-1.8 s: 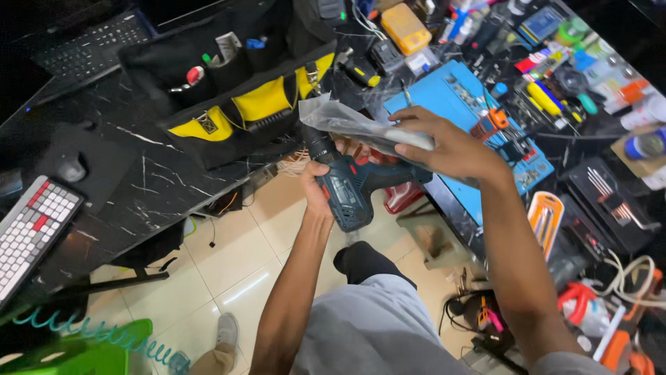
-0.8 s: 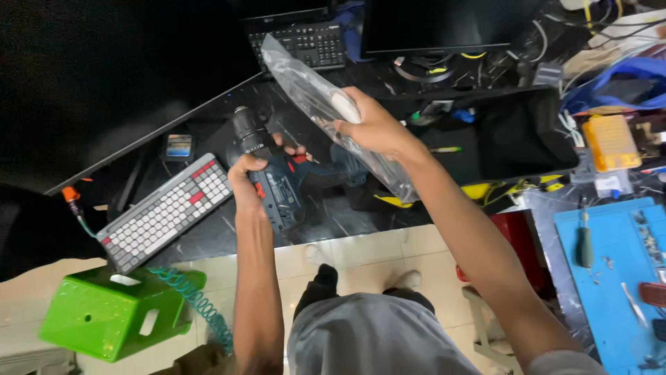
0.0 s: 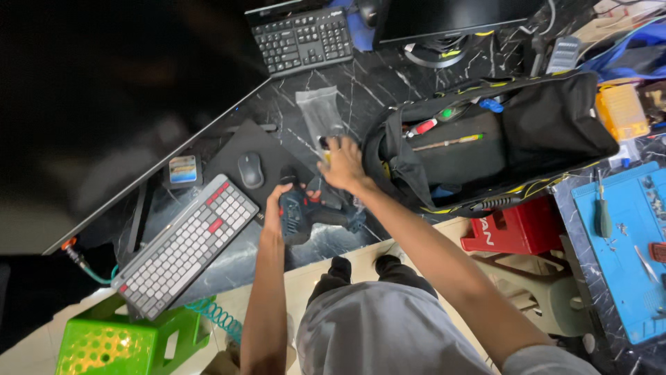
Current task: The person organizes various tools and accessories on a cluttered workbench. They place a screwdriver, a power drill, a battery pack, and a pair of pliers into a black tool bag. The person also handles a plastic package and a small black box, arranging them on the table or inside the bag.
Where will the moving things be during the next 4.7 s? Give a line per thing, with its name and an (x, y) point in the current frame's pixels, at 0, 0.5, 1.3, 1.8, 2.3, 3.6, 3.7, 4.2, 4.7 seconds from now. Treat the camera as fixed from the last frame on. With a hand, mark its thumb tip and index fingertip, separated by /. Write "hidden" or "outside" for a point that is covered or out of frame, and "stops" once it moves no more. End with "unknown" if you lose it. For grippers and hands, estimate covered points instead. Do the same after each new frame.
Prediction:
dark teal cordless drill: (305, 211) (310, 212) (327, 200) stops
clear plastic package with yellow label: (326, 135) (318, 130) (320, 118) stops
dark gray battery pack with black charger: (563, 55) (563, 55) (563, 55) (563, 55) (573, 57) (551, 60) stops
left hand: (297, 184)/(309, 186) (312, 189)/(287, 206) (350, 115)/(339, 115) (610, 27)/(585, 26) (606, 59)/(583, 27) (570, 48)/(570, 40) (571, 49)/(570, 40) (568, 54)/(567, 39) (602, 56)/(578, 49)
right hand: (316, 167)/(325, 141) (339, 191)/(323, 160) (370, 148)/(373, 110) (637, 46)/(656, 20) (569, 82)/(580, 72) (533, 78)/(578, 51) (533, 75)/(577, 51) (533, 74)/(581, 48) (533, 77)/(567, 53)

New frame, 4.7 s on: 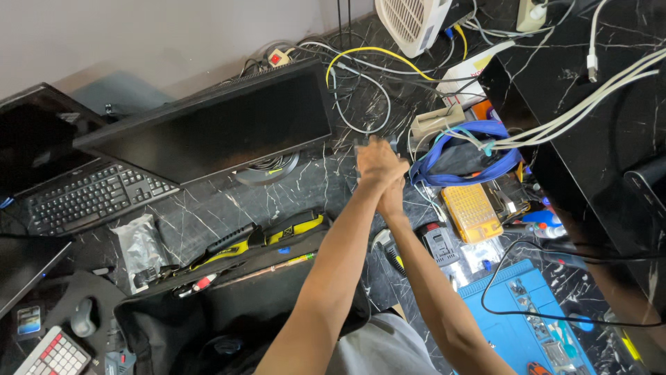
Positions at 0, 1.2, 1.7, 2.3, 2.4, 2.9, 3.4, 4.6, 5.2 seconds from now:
dark gray battery pack with black charger: (385, 156) (377, 155) (380, 154) (379, 154) (378, 152) (381, 153) (380, 152) (381, 160) (387, 170)
left hand: (405, 168)/(387, 156) (372, 165)/(351, 158) (370, 167)/(350, 161) (373, 168)/(357, 163) (374, 169)/(359, 164) (384, 167)/(357, 166) (375, 165)/(357, 163) (376, 172)/(368, 164) (405, 181)/(360, 164)
right hand: (360, 182)/(390, 154) (358, 167)/(383, 146) (365, 168)/(383, 143) (366, 165)/(384, 143) (364, 164)/(383, 143) (366, 163)/(382, 142) (365, 161)/(382, 141) (362, 158)/(382, 139) (370, 164)/(385, 145)

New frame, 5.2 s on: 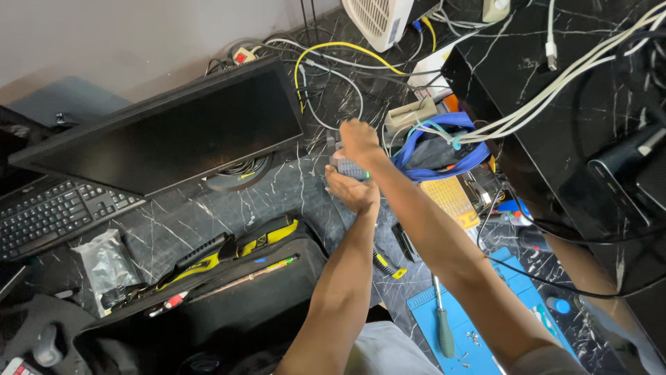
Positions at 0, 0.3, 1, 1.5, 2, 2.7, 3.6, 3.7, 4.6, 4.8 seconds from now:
dark gray battery pack with black charger: (352, 167) (354, 166) (343, 160) (350, 153) (345, 174) (343, 169) (339, 176) (339, 176) (335, 171) (335, 169)
left hand: (368, 177)/(322, 162) (376, 178)/(324, 162) (357, 188)/(307, 151) (367, 166)/(331, 138) (331, 141)/(327, 155) (327, 129)/(343, 155) (345, 137)/(331, 150) (343, 165)/(345, 157) (332, 195)/(345, 145) (328, 196)/(346, 156)
right hand: (332, 162)/(347, 141) (336, 160)/(352, 142) (346, 161)/(349, 153) (352, 162)/(353, 156) (322, 202)/(361, 145) (366, 143)/(348, 142) (351, 152)/(331, 157) (350, 153)/(330, 157) (336, 169)/(330, 168) (333, 171)/(331, 166)

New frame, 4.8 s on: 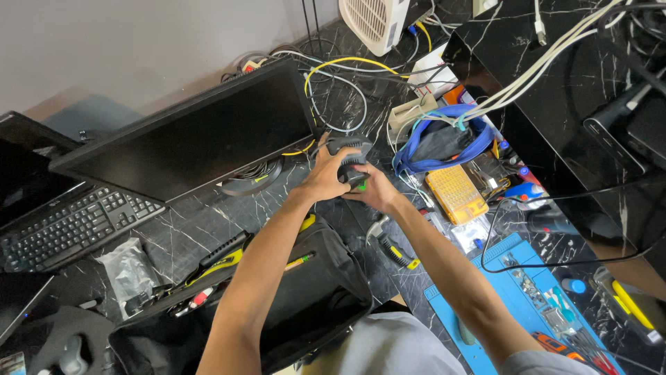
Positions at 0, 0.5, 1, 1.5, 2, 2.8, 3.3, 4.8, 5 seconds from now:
left hand: (348, 190)/(363, 152) (352, 188)/(356, 154) (361, 178)/(344, 140) (358, 183)/(345, 149) (362, 190)/(325, 138) (362, 192)/(339, 149) (366, 189)/(334, 142) (368, 162)/(323, 151) (367, 169)/(329, 160)
right hand: (352, 166)/(348, 163) (348, 157)/(354, 155) (347, 158)/(344, 167) (342, 160)/(344, 170) (351, 158)/(358, 167) (355, 157)/(355, 169) (357, 156)/(357, 168) (352, 175)/(362, 150) (353, 188)/(369, 154)

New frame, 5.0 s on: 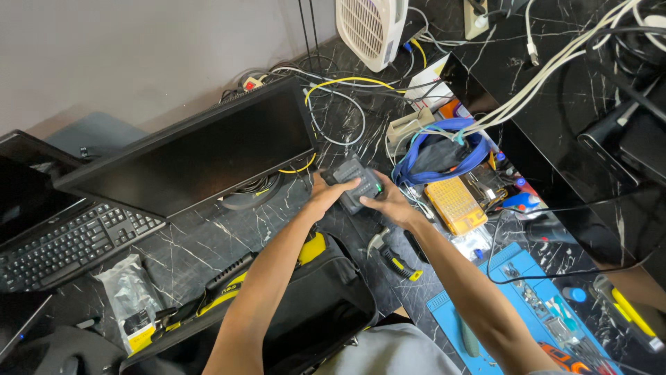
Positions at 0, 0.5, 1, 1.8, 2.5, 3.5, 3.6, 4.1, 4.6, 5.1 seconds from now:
dark gray battery pack with black charger: (355, 183) (358, 194) (357, 193) (356, 193) (355, 191) (350, 193) (351, 194) (353, 193) (353, 191) (354, 197)
left hand: (368, 183)/(329, 174) (363, 201)/(336, 170) (367, 196)/(351, 176) (362, 214)/(349, 183) (363, 206)/(353, 182) (362, 205)/(350, 182) (359, 206)/(347, 182) (362, 208)/(351, 183) stops
right hand: (355, 202)/(369, 169) (353, 218)/(368, 178) (343, 222)/(368, 181) (340, 224)/(368, 180) (371, 225)/(349, 174) (357, 230)/(349, 180) (357, 230)/(347, 179) (366, 227)/(346, 173) (364, 230)/(348, 173) (364, 237)/(352, 179)

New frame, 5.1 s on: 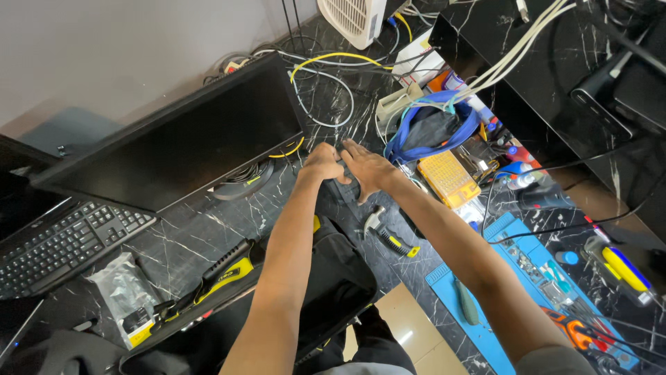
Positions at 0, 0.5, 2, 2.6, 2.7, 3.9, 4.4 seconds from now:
left hand: (350, 189)/(345, 165) (346, 187)/(340, 164) (353, 179)/(342, 162) (356, 182)/(344, 165) (356, 181)/(344, 165) (368, 198)/(344, 164) (360, 177)/(346, 164)
right hand: (359, 219)/(343, 161) (358, 216)/(340, 160) (326, 202)/(361, 174) (346, 221)/(354, 163) (347, 222)/(352, 160) (363, 219)/(347, 165) (359, 219)/(345, 164)

